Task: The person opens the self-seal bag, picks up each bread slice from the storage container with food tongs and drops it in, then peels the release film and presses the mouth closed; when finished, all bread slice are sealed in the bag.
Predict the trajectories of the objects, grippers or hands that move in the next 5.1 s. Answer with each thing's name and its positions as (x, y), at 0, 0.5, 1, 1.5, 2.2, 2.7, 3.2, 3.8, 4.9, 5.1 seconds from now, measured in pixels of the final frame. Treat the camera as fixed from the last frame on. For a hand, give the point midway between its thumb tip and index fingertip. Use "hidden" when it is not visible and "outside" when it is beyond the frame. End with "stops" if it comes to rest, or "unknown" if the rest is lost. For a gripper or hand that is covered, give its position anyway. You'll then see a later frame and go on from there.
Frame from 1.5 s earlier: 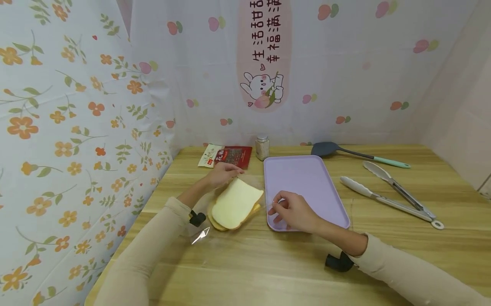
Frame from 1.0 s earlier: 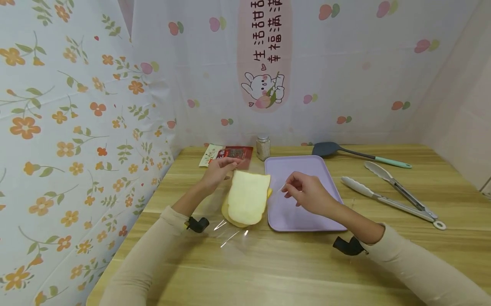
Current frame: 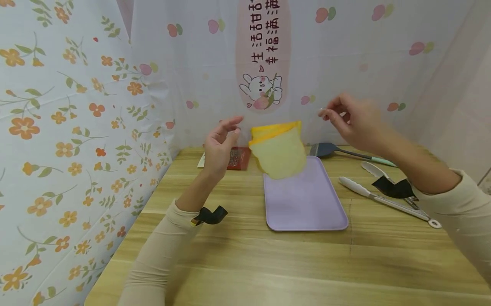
clear self-seal bag with bread slices: (278, 149) (284, 160) (282, 163) (278, 168) (286, 171) (283, 170) (287, 168) (294, 172) (294, 175) (292, 177)
left hand: (244, 126) (254, 133) (253, 134) (251, 134) (254, 140) (251, 141) (252, 139) (256, 142) (252, 149) (251, 149)
right hand: (329, 115) (333, 129) (332, 125) (329, 133) (331, 126) (326, 132) (327, 128) (334, 129) (348, 134) (348, 136)

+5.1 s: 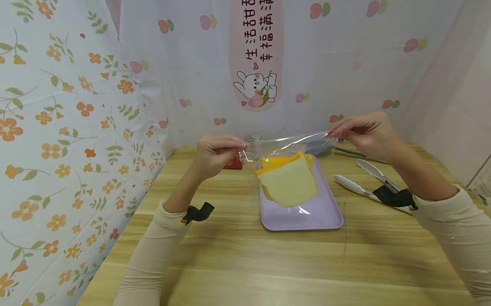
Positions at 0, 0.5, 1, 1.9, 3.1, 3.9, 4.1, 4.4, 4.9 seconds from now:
clear self-seal bag with bread slices: (287, 177) (286, 175) (286, 176) (288, 175) (262, 184) (261, 186) (263, 187) (260, 187) (253, 187)
left hand: (245, 149) (245, 145) (245, 145) (253, 147) (257, 145) (261, 142) (261, 144) (259, 146) (250, 143)
right hand: (343, 135) (344, 135) (344, 140) (336, 142) (288, 154) (266, 165) (268, 166) (273, 170) (294, 177)

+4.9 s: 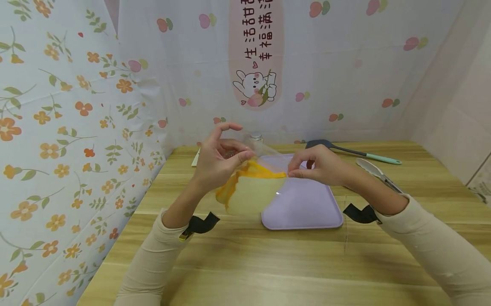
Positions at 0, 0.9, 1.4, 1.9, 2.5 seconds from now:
left hand: (249, 142) (230, 157) (226, 160) (226, 159) (215, 162)
right hand: (294, 177) (314, 161) (294, 159) (276, 171) (273, 165)

